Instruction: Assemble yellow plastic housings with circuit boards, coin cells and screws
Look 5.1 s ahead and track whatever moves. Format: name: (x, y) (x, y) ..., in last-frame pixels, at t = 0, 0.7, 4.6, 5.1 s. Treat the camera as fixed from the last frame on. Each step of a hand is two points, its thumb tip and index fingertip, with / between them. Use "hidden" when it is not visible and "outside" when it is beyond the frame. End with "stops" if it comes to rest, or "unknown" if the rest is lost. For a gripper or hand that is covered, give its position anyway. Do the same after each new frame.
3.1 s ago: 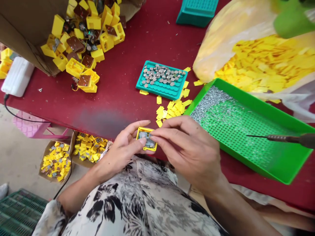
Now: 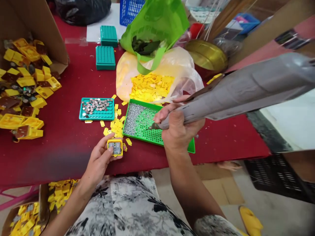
yellow plastic housing with grey insert: (115, 147) (115, 147) (135, 160) (97, 148)
grey electric screwdriver: (236, 92) (216, 97) hidden hidden
left hand: (115, 146)/(115, 135) (115, 144)/(115, 134) (135, 159)/(140, 148) (96, 148)/(97, 137)

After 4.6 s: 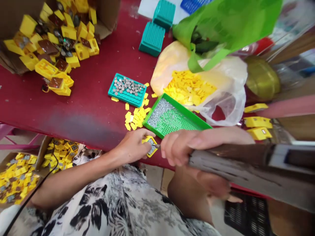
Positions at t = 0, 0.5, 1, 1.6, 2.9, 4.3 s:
yellow plastic housing with grey insert: (150, 146) (121, 122) (106, 121) (101, 118) (104, 117) (104, 118)
left hand: (152, 145)/(160, 138) (122, 121)/(123, 111) (102, 112)/(115, 111) (95, 111)/(106, 108) (100, 113)/(107, 107) (99, 112)/(108, 107)

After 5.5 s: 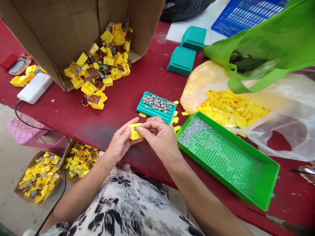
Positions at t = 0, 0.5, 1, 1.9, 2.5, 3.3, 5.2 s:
yellow plastic housing with grey insert: (135, 131) (137, 134) (134, 135) (143, 143) (134, 137) (137, 141) (152, 142)
small yellow battery cover: hidden hidden hidden hidden (158, 142) (142, 138) (155, 139)
left hand: (133, 127)/(138, 119) (134, 129)/(140, 122) (137, 130)/(137, 124) (147, 137)/(149, 135) (139, 133)/(138, 128) (146, 144)/(141, 130) (162, 150)/(159, 136)
right hand: (138, 127)/(138, 129) (137, 131)/(144, 128) (169, 135)/(169, 135) (153, 139)/(152, 143) (157, 143)/(156, 145) (148, 137)/(147, 138) (197, 159)/(200, 153)

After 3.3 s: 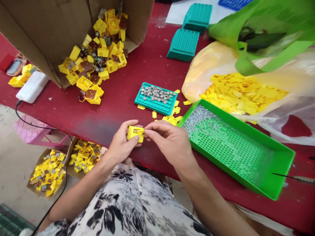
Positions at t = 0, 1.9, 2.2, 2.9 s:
yellow plastic housing with grey insert: (135, 134) (150, 135) (165, 140) (176, 146)
grey electric screwdriver: (305, 180) (305, 180) outside hidden
small yellow battery cover: (140, 131) (153, 131) (168, 138) (180, 143)
left hand: (144, 136)/(139, 123) (160, 141)/(157, 128) (178, 147)/(167, 127) (188, 147)/(176, 135)
right hand: (145, 130)/(145, 131) (196, 148)/(199, 143) unknown

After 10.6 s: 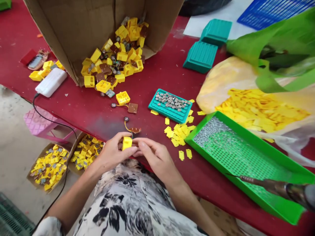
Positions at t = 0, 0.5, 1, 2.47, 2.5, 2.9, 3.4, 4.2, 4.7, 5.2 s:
yellow housing with wired circuit board: (127, 144) (113, 140) (130, 142) (150, 145) (151, 145) (153, 146) (149, 147) (148, 154) (147, 155) (144, 157)
left hand: (137, 148)/(132, 136) (118, 136)/(118, 134) (137, 138)/(137, 140) (153, 140)/(156, 136) (153, 140)/(156, 136) (157, 143)/(158, 137) (162, 149)/(152, 141) (161, 157)/(151, 148) (159, 158)/(151, 151) (156, 160)/(151, 153)
right hand: (138, 141)/(133, 142) (128, 122)/(124, 121) (154, 134)/(149, 133) (155, 148)/(153, 148) (155, 148)/(154, 148) (158, 150)/(155, 152) (179, 148)/(176, 139) (170, 153)/(166, 153) (170, 144)/(165, 146) (157, 133)/(149, 136)

